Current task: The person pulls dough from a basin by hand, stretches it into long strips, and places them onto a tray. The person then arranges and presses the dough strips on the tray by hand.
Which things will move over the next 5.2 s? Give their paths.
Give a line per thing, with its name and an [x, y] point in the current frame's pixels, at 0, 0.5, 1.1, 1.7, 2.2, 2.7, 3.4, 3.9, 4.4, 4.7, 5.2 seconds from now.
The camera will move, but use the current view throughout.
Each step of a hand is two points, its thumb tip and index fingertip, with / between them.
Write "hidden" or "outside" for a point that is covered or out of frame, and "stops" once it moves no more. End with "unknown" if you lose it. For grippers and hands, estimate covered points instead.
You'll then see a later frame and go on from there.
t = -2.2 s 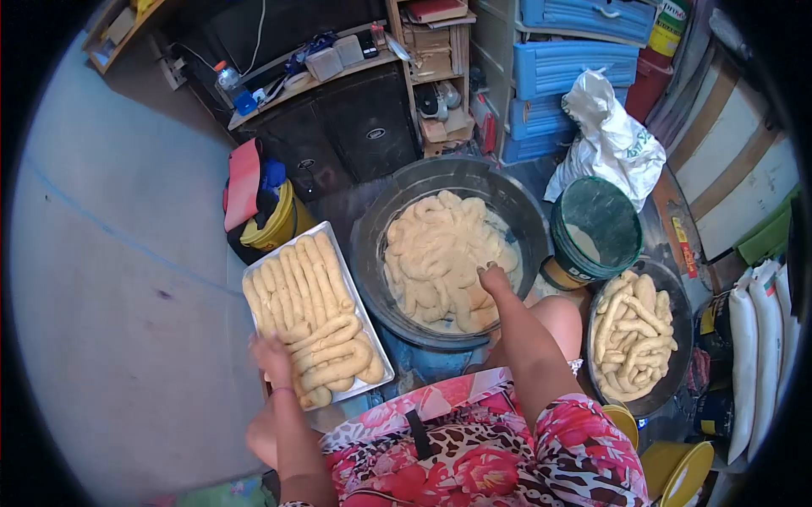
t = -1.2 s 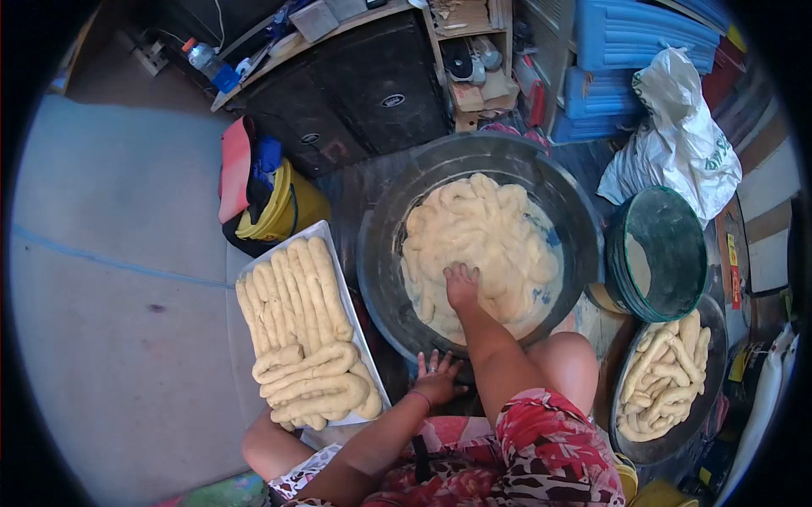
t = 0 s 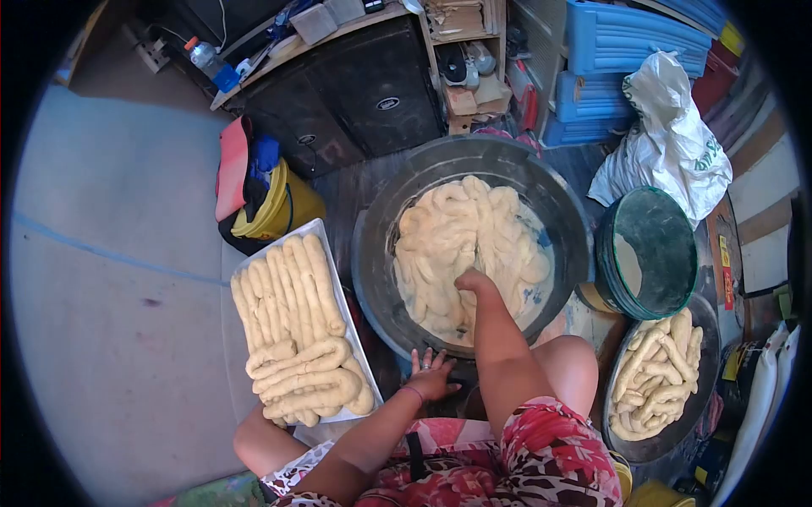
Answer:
long dough strip: [466, 264] [472, 309] [394, 328] [450, 318] [398, 372] [296, 434] [344, 394] [146, 364] [215, 393] [371, 385] [399, 357]
left hand: [460, 385]/[453, 358] [458, 363]/[447, 344] [391, 317]/[404, 297] [442, 324]/[450, 297] [360, 331]/[402, 339] outside [350, 468]/[338, 373] unknown
right hand: [456, 289]/[459, 279] [457, 301]/[461, 293] [407, 356]/[422, 294] [489, 291]/[459, 268] [395, 406]/[401, 319] [415, 309]/[423, 302] [381, 395]/[389, 375] [422, 352]/[421, 338] [445, 275]/[444, 260] [523, 238]/[527, 214] [434, 288]/[446, 265]

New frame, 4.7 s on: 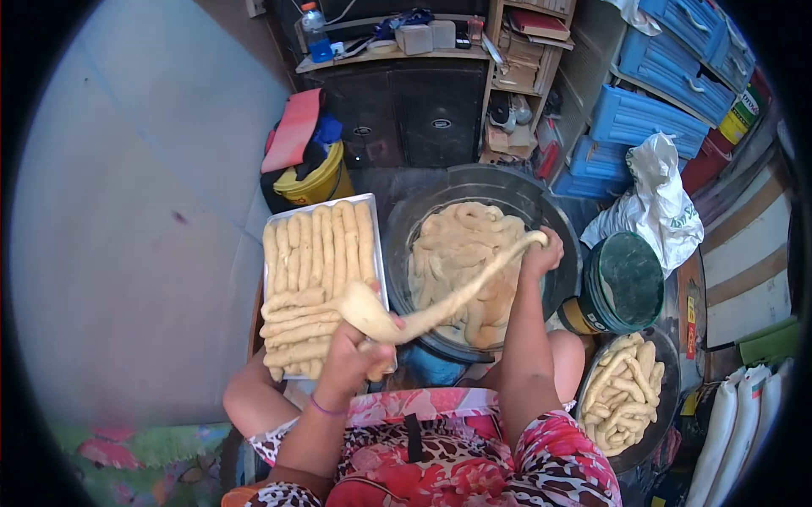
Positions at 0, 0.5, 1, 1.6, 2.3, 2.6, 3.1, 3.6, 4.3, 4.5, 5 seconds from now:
long dough strip: [412, 324] [412, 330] [429, 344] [359, 129] [180, 214] [238, 227] [281, 214] [287, 206] [270, 282] [270, 285] [284, 283]
left hand: [392, 349]/[386, 298] [437, 334]/[425, 322] [454, 350]/[438, 338] [258, 29]/[271, 36] [78, 170]/[93, 164] [158, 183]/[171, 181] [205, 195]/[215, 184] [217, 208]/[229, 184] [214, 260]/[211, 261] [223, 281]/[215, 283] [245, 296]/[239, 298]
right hand: [537, 243]/[543, 226] [442, 285]/[456, 268] [500, 311]/[515, 320] [421, 333]/[424, 323] [339, 256]/[339, 250] [367, 292]/[368, 275] [378, 282]/[391, 281] [328, 294]/[333, 286] [364, 277]/[365, 265] [357, 279]/[358, 266] [248, 348]/[243, 310]

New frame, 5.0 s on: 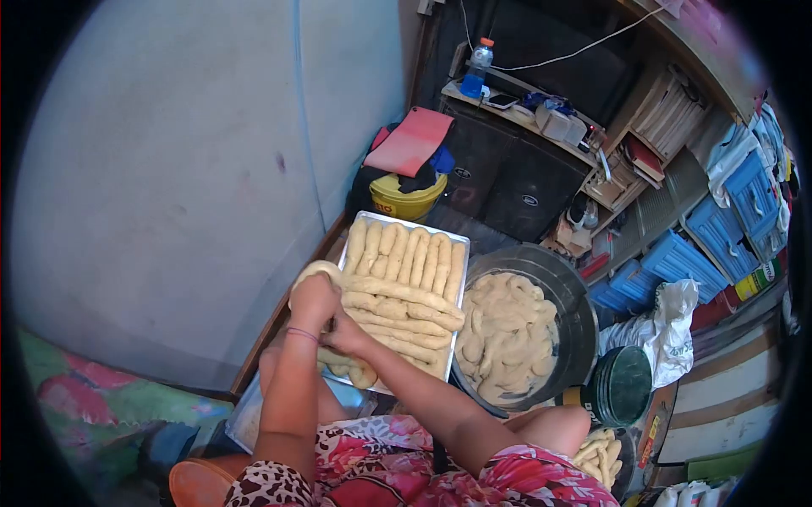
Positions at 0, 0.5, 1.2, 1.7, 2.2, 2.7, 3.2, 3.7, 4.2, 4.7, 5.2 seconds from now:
long dough strip: [374, 286] [374, 288] [407, 242] [400, 282] [398, 283] [400, 283] stops
left hand: [335, 283]/[322, 281] [330, 268]/[295, 232] [358, 271]/[351, 257] [332, 266]/[334, 262] [349, 269]/[345, 262] [384, 294]/[374, 262] [386, 299]/[379, 267] [485, 408]/[489, 386] [466, 419]/[478, 386] unknown
right hand: [313, 336]/[319, 294] [318, 274]/[315, 259] [466, 250]/[453, 230] [460, 289]/[460, 280] [445, 291]/[459, 280] [419, 299]/[431, 276] [430, 307]/[440, 286] [478, 393]/[478, 395] [483, 360]/[494, 353] [490, 356]/[505, 352] [492, 355]/[501, 354]

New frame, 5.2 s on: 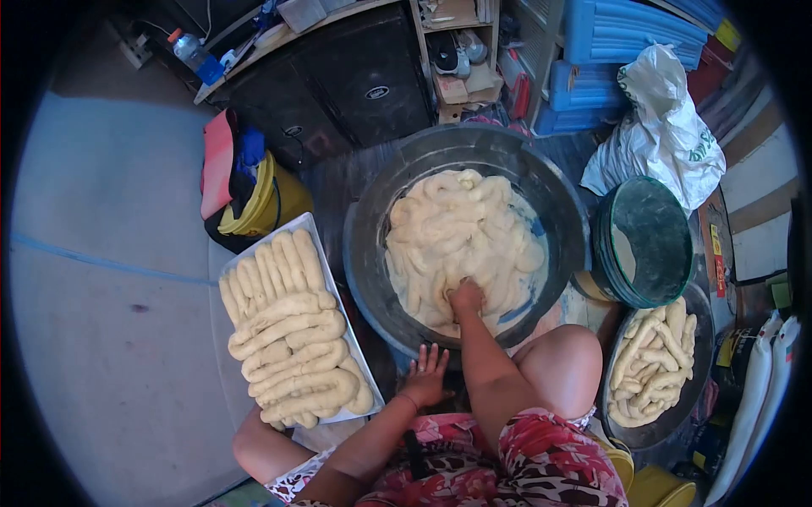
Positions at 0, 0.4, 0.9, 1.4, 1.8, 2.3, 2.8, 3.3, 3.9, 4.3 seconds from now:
long dough strip: hidden hidden hidden [444, 275] [427, 234] [467, 286] [449, 254] [467, 234] [478, 263] [493, 257]
right hand: [452, 291]/[466, 281] [440, 229]/[440, 213] [433, 237]/[433, 227] [433, 239]/[438, 231] [415, 206]/[420, 203] [452, 274]/[463, 271] [493, 237]/[497, 200] [506, 212]/[510, 172] [518, 246]/[519, 229] [514, 227]/[515, 204]

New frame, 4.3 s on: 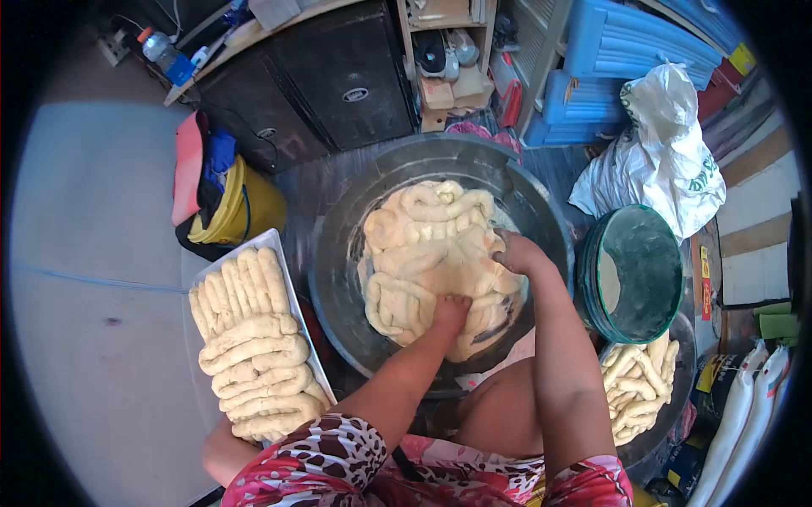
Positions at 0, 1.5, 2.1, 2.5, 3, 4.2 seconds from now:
long dough strip: [469, 279] [164, 370] [166, 355] [169, 369] [158, 385] [171, 366]
right hand: [492, 253]/[496, 226] [377, 363]/[376, 352] [218, 304]/[213, 279] [272, 294]/[299, 258] [247, 299]/[259, 291] [165, 369]/[159, 333]

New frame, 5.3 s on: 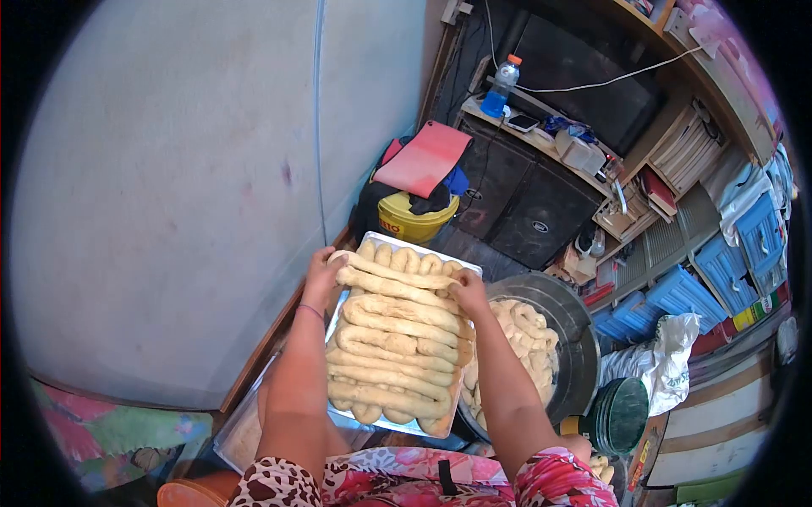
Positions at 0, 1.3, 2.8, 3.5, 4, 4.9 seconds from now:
long dough strip: [395, 280] [420, 291] stops
long dough strip: hidden hidden [603, 320] [512, 366] [520, 355] [519, 390]
left hand: [345, 254]/[336, 247] [484, 371]/[488, 341] [480, 436]/[481, 419] [483, 414]/[489, 404] [485, 414]/[492, 404] [498, 386]/[498, 368]
right hand: [447, 288]/[452, 276] [472, 415]/[478, 414] [616, 319]/[618, 310] [529, 351]/[535, 341] [541, 322]/[545, 319] [558, 375]/[558, 360]

